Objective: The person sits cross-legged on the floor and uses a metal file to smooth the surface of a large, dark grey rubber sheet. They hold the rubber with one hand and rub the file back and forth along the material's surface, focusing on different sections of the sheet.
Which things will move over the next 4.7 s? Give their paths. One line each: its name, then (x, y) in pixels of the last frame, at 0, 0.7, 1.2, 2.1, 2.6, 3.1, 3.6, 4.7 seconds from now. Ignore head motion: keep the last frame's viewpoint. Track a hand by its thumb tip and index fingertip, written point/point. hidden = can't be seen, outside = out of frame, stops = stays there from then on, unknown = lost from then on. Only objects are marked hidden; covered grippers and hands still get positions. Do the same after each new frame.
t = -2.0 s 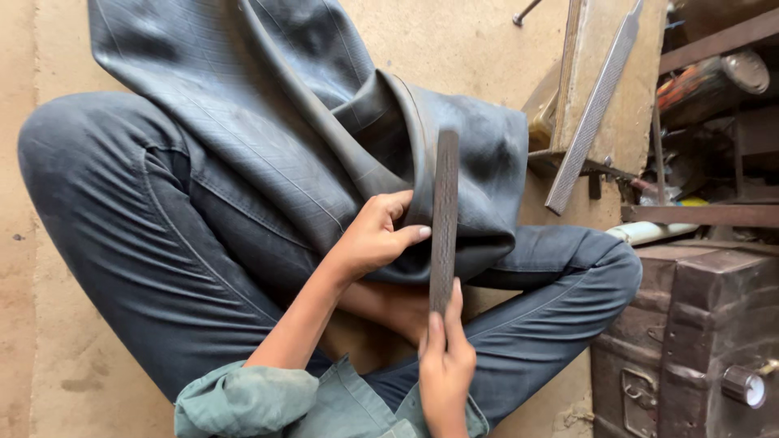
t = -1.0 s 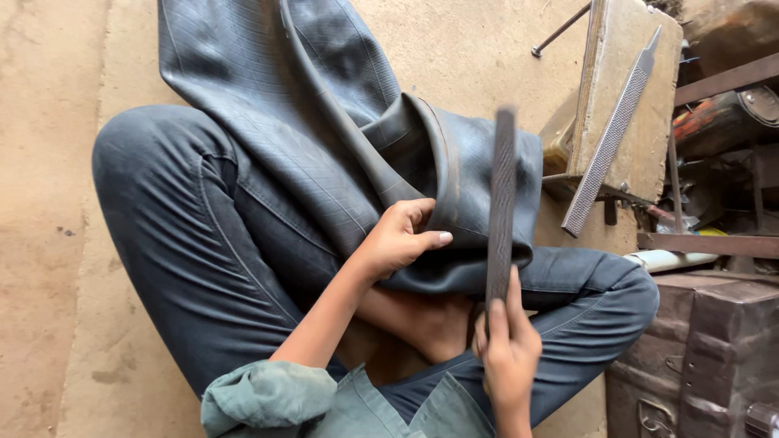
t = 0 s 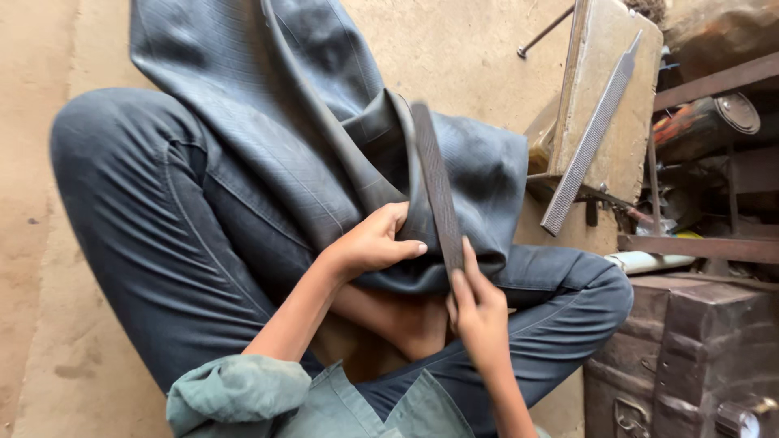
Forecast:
dark metal rasp file: (441, 198) (446, 192) (454, 252) (450, 200) (460, 212) (455, 259) (444, 273) (468, 174)
right hand: (458, 279)/(464, 243) (443, 280)/(451, 249) (467, 332)/(476, 288) (442, 288)/(455, 253) (450, 293)/(461, 260) (444, 334)/(464, 298) (435, 343)/(453, 303) (456, 244)/(467, 207)

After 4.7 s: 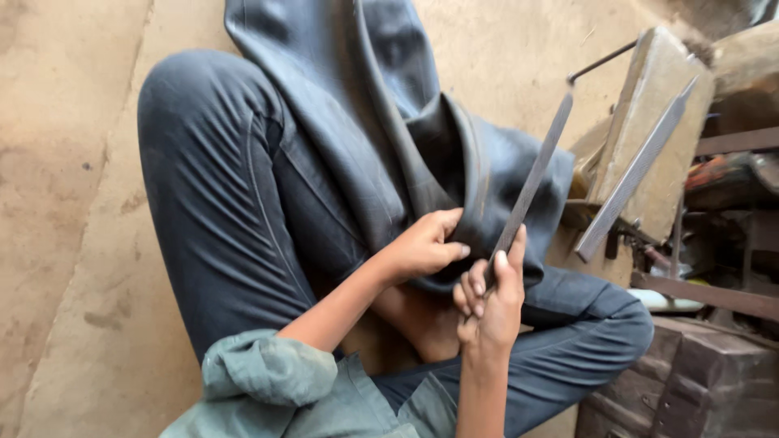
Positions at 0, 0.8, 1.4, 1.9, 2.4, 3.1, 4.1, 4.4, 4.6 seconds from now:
dark metal rasp file: (526, 197) (499, 242) (569, 236) (520, 218) (500, 313) (580, 353) (558, 327) (498, 290) (455, 278)
large dark grey rubber sheet: (399, 140) (409, 149) (410, 146) (409, 154) (403, 145) (647, 181) (526, 118) (473, 97) (505, 113)
left hand: (467, 258)/(485, 240) (471, 256)/(490, 232) (469, 262)/(490, 242) (468, 269)/(492, 248) (476, 255)/(492, 235) (564, 208)/(583, 172) (522, 76)/(527, 75) (553, 112)/(544, 103) (526, 172)/(518, 151)
right hand: (502, 264)/(515, 229) (470, 331)/(487, 292) (519, 306)/(546, 272) (485, 291)/(509, 259) (473, 405)/(501, 360) (533, 427)/(572, 392) (533, 393)/(556, 373) (510, 371)/(526, 337) (483, 361)/(492, 327)

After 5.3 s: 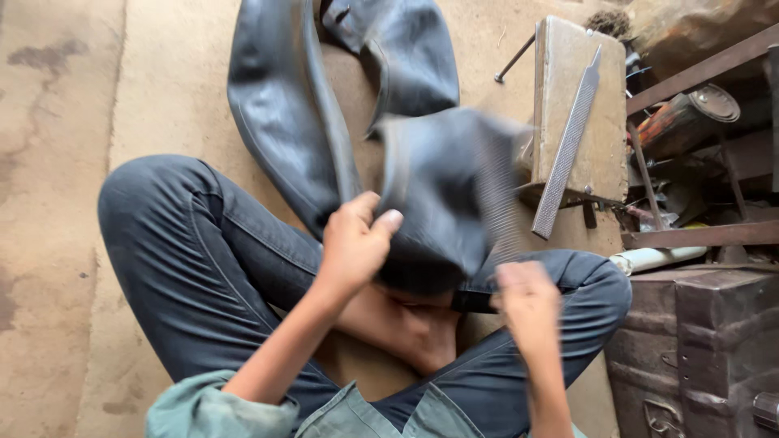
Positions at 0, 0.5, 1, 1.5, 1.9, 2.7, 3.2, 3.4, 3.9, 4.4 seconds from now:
dark metal rasp file: (500, 207) (645, 256) (465, 204) (445, 159) (448, 250) (421, 303) (443, 228) (419, 307) (425, 264) (440, 197)
large dark grey rubber sheet: (402, 152) (387, 156) (385, 170) (378, 175) (376, 168) (372, 175) (368, 165) (372, 168) (361, 170) (361, 171)
left hand: (391, 215)/(370, 222) (401, 233)/(387, 244) (403, 263)/(396, 252) (406, 274)/(409, 260) (407, 269)/(413, 246) (407, 272)/(412, 255) (408, 273)/(414, 255) (405, 272)/(412, 257) (403, 275)/(409, 255) (406, 278)/(414, 261)
right hand: (507, 264)/(508, 278) (588, 341)/(565, 340) (505, 260)/(504, 280) (481, 213)/(492, 228) (478, 330)/(473, 351) (436, 375)/(423, 390) (442, 320)/(427, 335) (439, 381)/(427, 394) (433, 350)/(420, 371) (431, 292)/(409, 312)

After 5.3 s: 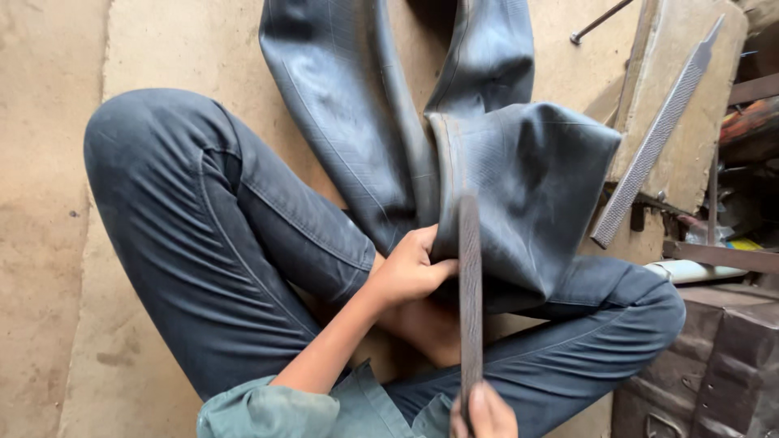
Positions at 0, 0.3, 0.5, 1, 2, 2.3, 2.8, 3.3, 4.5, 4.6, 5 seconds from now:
dark metal rasp file: (471, 298) (479, 259) (499, 208) (489, 250) (477, 264) (475, 212) (460, 284) (492, 217) (507, 184) (497, 221) (484, 214)
left hand: (463, 259)/(474, 238) (470, 267)/(478, 256) (471, 268)/(481, 254) (471, 270)/(484, 254) (468, 269)/(477, 255) (464, 264)/(473, 257) (462, 257)/(472, 236) (462, 255)/(474, 227) (465, 252)/(476, 228) stops
right hand: (479, 362)/(460, 374) (470, 344)/(447, 358) (483, 312)/(455, 325) (487, 341)/(462, 361) (475, 348)/(451, 372) (466, 319)/(444, 337) (460, 367)/(446, 370) (478, 321)/(456, 334) (493, 289)/(467, 310) (489, 319)/(465, 339) (477, 309)/(458, 332)

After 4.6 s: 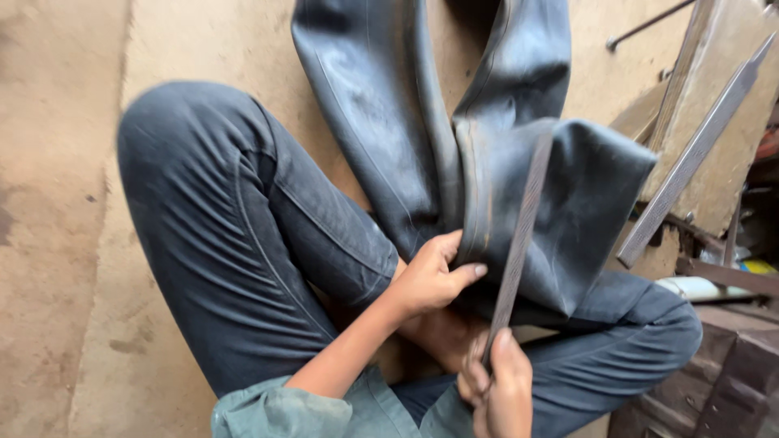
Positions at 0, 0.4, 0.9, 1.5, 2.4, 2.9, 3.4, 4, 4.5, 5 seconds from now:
dark metal rasp file: (521, 237) (508, 229) (492, 310) (494, 314) (510, 252) (487, 317) (498, 304) (530, 232) (510, 189) (495, 318)
right hand: (506, 337)/(480, 354) (494, 326)/(472, 346) (487, 390)/(466, 393) (496, 363)/(474, 381) (490, 341)/(470, 361) (488, 367)/(467, 373) (495, 376)/(470, 391) (502, 329)/(475, 345) (499, 302)/(474, 322) (497, 366)/(479, 384)

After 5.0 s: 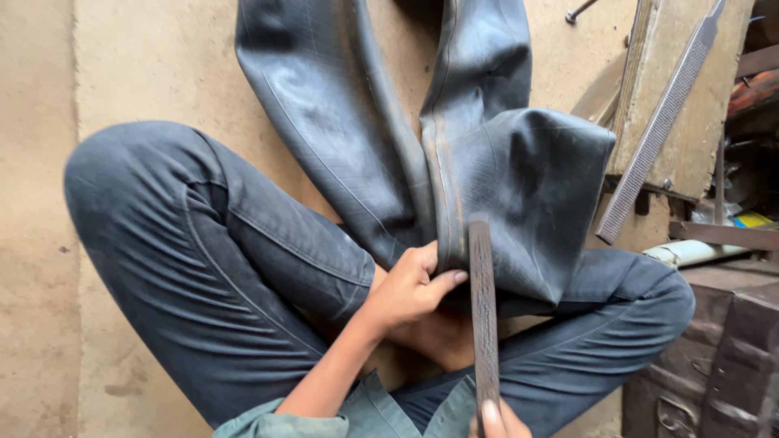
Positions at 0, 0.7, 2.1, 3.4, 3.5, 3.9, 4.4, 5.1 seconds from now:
dark metal rasp file: (484, 319) (468, 304) (469, 259) (476, 277) (485, 243) (502, 252) (515, 185) (517, 187)
left hand: (464, 275)/(475, 257) (460, 272)/(469, 254) (462, 267)/(472, 250) (467, 269)/(476, 252) (466, 269)/(475, 251) (464, 262)/(478, 245) (463, 252)/(472, 260) (465, 248)/(460, 261)
right hand: (492, 367)/(476, 387) (469, 383)/(456, 402) (472, 347)/(456, 374) (458, 365)/(450, 367) (460, 332)/(451, 341) (487, 350)/(477, 360) (492, 295)/(479, 308) (501, 291)/(475, 306)

